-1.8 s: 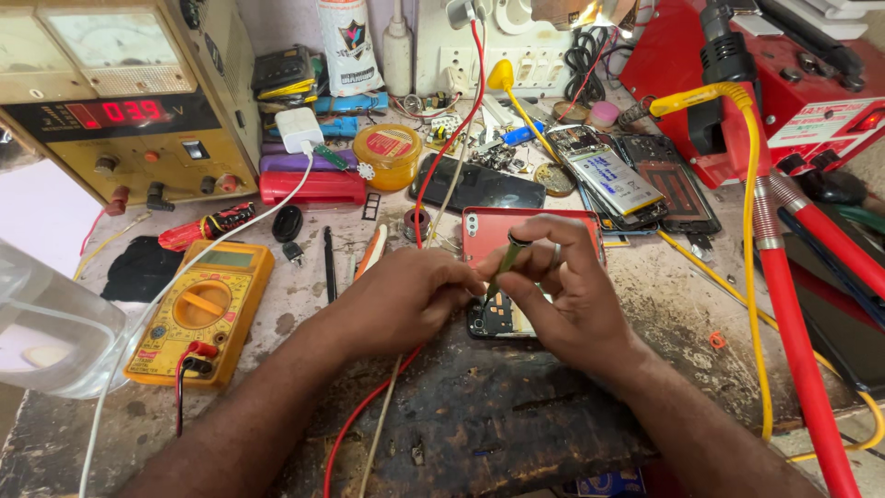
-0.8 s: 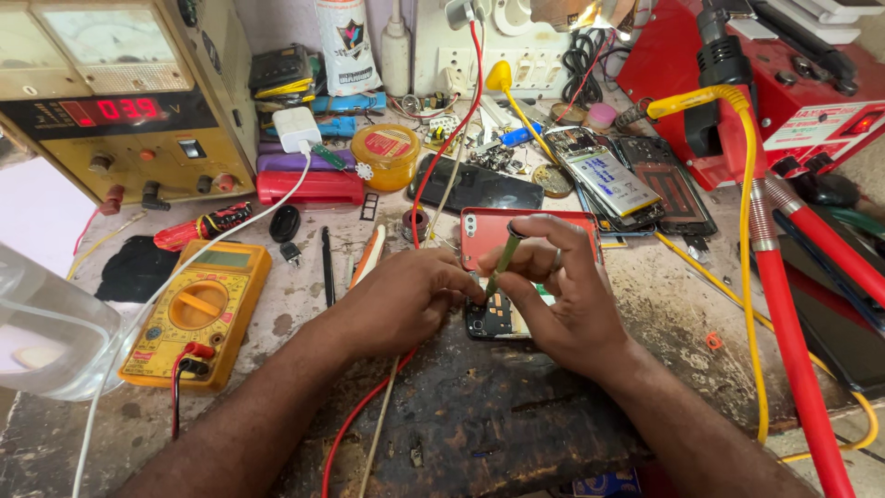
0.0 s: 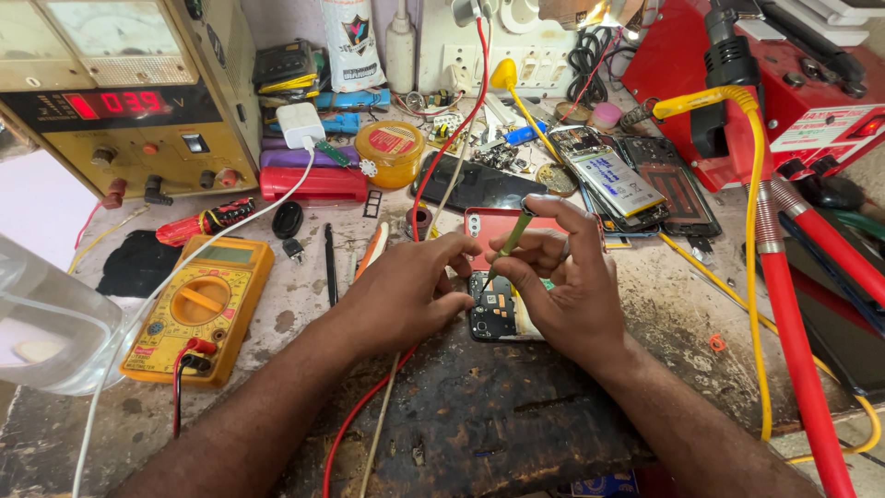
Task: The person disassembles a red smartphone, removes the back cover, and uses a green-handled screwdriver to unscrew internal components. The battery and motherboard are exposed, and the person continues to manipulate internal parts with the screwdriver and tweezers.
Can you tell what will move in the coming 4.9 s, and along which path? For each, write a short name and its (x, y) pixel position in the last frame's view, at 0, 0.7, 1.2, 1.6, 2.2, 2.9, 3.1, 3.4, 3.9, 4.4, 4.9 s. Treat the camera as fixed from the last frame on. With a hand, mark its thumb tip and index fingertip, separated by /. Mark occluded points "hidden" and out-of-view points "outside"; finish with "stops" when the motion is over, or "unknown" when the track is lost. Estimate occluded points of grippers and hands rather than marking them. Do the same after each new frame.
green-handled screwdriver: (512, 241) (510, 259) (505, 263) (511, 265) (498, 268) (505, 256) (524, 246) (504, 254) (491, 256) (492, 253) (498, 251)
opened smartphone with exposed battery: (536, 308) (544, 321) (542, 321) (542, 320) (544, 319) (545, 320) (540, 322) (540, 320) (543, 321) stops
left hand: (471, 304)/(475, 252) (484, 325)/(479, 267) (486, 329)/(475, 301) (485, 329)/(478, 304) (482, 328)/(475, 303) (482, 329)/(479, 299) (473, 330)/(475, 285) (480, 335)/(473, 265) (482, 334)/(471, 266) (483, 332)/(475, 280) (482, 333)/(460, 298)
right hand: (502, 265)/(533, 204) (485, 292)/(526, 220) (501, 288)/(519, 228) (503, 285)/(529, 228) (494, 291)/(517, 232) (492, 292)/(523, 222) (516, 272)/(551, 208) (496, 280)/(529, 217) (481, 289)/(506, 222) (476, 283)/(491, 218) (480, 282)/(506, 210)

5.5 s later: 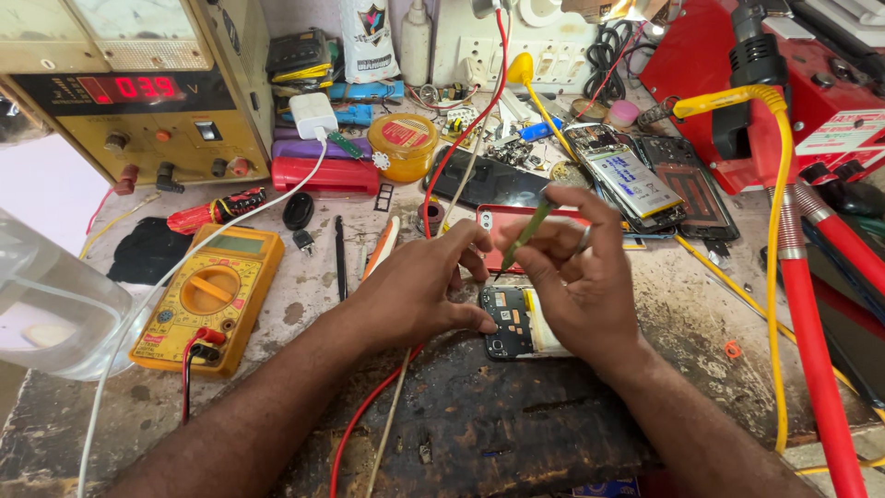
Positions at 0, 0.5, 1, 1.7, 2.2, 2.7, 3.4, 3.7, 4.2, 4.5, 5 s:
green-handled screwdriver: (524, 237) (516, 236) (495, 250) (502, 244) (511, 237) (521, 231) (650, 291) (628, 300) (660, 248) (660, 251) (657, 263)
opened smartphone with exposed battery: (556, 322) (556, 321) (557, 320) (557, 320) (557, 322) (557, 323) (569, 304) (561, 283) (579, 271) (580, 279) (579, 293)
red phone back cover: (546, 239) (546, 239) (546, 239) (546, 239) (546, 239) (546, 239) (546, 239) (546, 239) (543, 252) (546, 258) (547, 267)
left hand: (493, 334)/(481, 251) (492, 334)/(489, 239) (492, 331)/(490, 232) (492, 333)/(490, 232) (491, 333)/(489, 228) (495, 339)/(489, 213) (517, 339)/(483, 231) (532, 304)/(482, 224) (494, 296)/(490, 239) (490, 294)/(492, 244) (490, 294)/(485, 252)
right hand: (515, 259)/(546, 197) (510, 259)/(540, 196) (494, 273)/(513, 208) (498, 266)/(521, 201) (503, 259)/(530, 190) (515, 252)/(547, 186) (607, 322)/(626, 272) (603, 309)/(618, 283) (610, 257)/(607, 255) (619, 261)/(609, 266) (620, 273)/(609, 281)

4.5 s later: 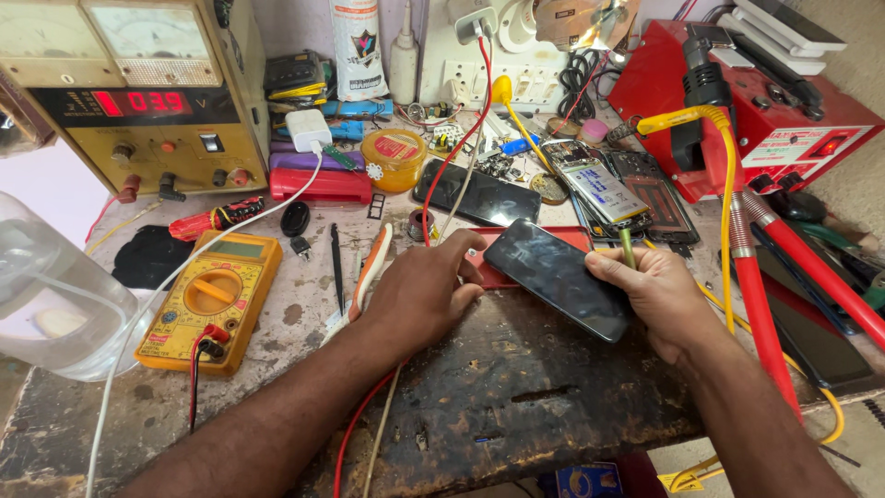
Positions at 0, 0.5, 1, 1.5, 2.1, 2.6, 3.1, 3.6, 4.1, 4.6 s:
green-handled screwdriver: (628, 252) (626, 263) (626, 260) (652, 245) (645, 250) (647, 249) (606, 382) (600, 403) (592, 387) (620, 290)
opened smartphone with exposed battery: (559, 279) (557, 293) (556, 289) (572, 275) (566, 276) (564, 272) (539, 337) (530, 339) (531, 332) (534, 330)
left hand: (476, 292)/(478, 247) (476, 292)/(472, 254) (476, 292)/(471, 251) (476, 293)/(471, 253) (478, 293)/(474, 251) (478, 291)/(474, 251) (461, 279)/(478, 255) (455, 297)/(459, 284) (470, 290)/(472, 285) (480, 340)/(469, 311)
right hand: (592, 262)/(584, 267) (594, 273)/(584, 280) (592, 273)/(585, 279) (613, 254)/(605, 257) (603, 258)/(597, 261) (604, 249)/(597, 252) (586, 356)/(582, 334) (567, 380)/(566, 352) (566, 371)/(562, 348) (592, 315)/(597, 284)

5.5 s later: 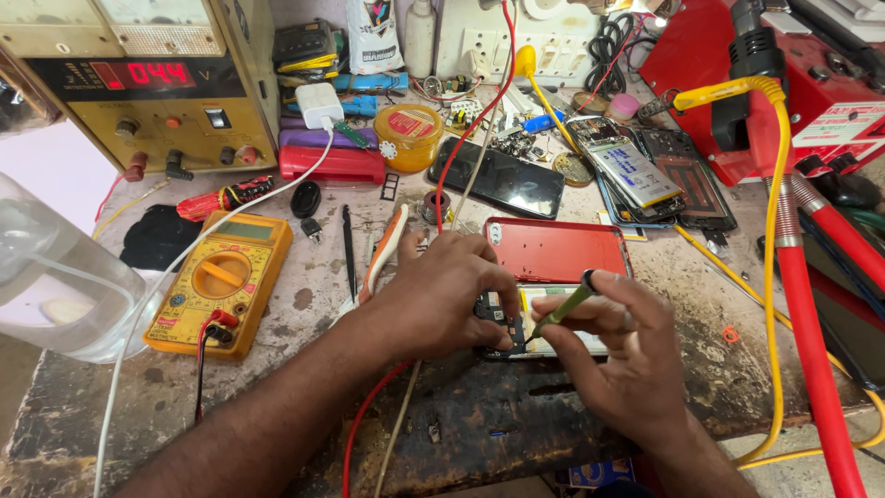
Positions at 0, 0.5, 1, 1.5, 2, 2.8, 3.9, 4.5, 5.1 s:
green-handled screwdriver: (563, 308) (560, 313) (587, 296) (646, 277) (663, 291) (687, 262) (630, 402) (619, 354) (629, 377)
opened smartphone with exposed battery: (550, 322) (553, 322) (555, 322) (561, 321) (571, 292) (586, 267) (555, 332) (562, 333) (573, 330)
black motherboard cover plate: (498, 321) (498, 321) (498, 321) (498, 321) (498, 321) (498, 321) (498, 321) (498, 321) (519, 294)
left hand: (504, 354)/(511, 316) (503, 357)/(526, 343) (509, 349)/(523, 339) (496, 386)/(494, 324) (528, 309)/(506, 296) (518, 274)/(479, 174) (491, 297)/(481, 293) (510, 314)/(476, 267) (523, 308)/(492, 259)
right hand: (551, 339)/(599, 282) (548, 336)/(600, 279) (573, 317)/(640, 259) (634, 305)/(673, 234) (627, 315)/(641, 290) (649, 261)/(643, 276) (604, 390)/(612, 361) (583, 388)/(608, 316) (584, 390)/(638, 326)

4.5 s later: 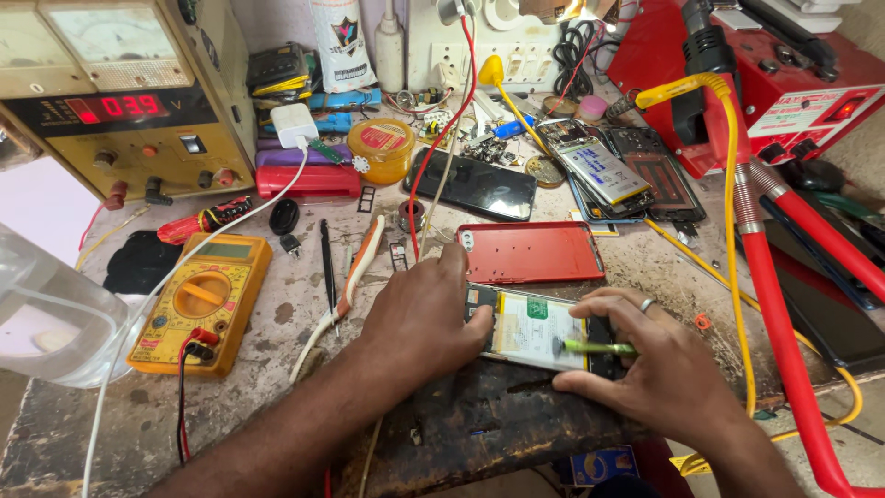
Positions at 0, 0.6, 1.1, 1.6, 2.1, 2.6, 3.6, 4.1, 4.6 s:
green-handled screwdriver: (592, 347) (601, 368) (602, 370) (599, 374) (596, 374) (597, 353) (649, 279) (622, 267) (615, 265)
black motherboard cover plate: (480, 310) (484, 295) (483, 297) (484, 295) (495, 287) (448, 244) (517, 250) stops
left hand: (485, 315)/(451, 271) (496, 308)/(464, 263) (492, 316)/(468, 265) (494, 310)/(468, 261) (493, 312)/(473, 279) (439, 249)/(439, 218) (550, 409)/(543, 340) (535, 398)/(530, 345) (535, 397)/(529, 347)
right hand: (559, 383)/(579, 311) (560, 384)/(605, 318) (561, 386)/(606, 320) (562, 385)/(607, 324) (571, 385)/(606, 324) (556, 391)/(589, 317) (640, 297)/(706, 241) (607, 288)/(664, 229) (589, 285)/(643, 228)

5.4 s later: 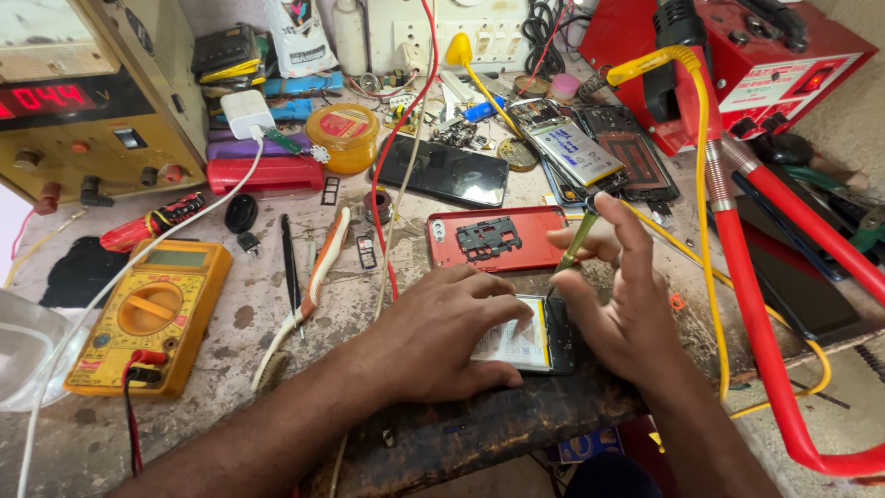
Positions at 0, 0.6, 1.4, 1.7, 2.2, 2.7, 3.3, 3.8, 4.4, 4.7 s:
green-handled screwdriver: (575, 243) (577, 250) (607, 247) (600, 250) (596, 255) (586, 256) (590, 255) (598, 246) (615, 254) (607, 252)
opened smartphone with exposed battery: (501, 332) (498, 332) (501, 333) (500, 333) (499, 332) (498, 331) (502, 333) (502, 328) (501, 322) (497, 311)
left hand: (516, 385)/(524, 317) (510, 380)/(517, 314) (516, 394)/(518, 314) (518, 387)/(519, 312) (518, 388)/(518, 314) (518, 388)/(518, 314) (512, 383)/(515, 312) (512, 380)/(518, 306) (521, 372)/(515, 304) (522, 360)/(509, 301)
right hand: (564, 274)/(600, 209) (558, 268)/(606, 206) (585, 270)/(651, 205) (578, 273)/(636, 209) (561, 279)/(629, 216) (576, 274)/(607, 219) (577, 275)/(620, 219) (576, 277)/(636, 208) (589, 273)/(656, 211) (583, 277)/(647, 217)

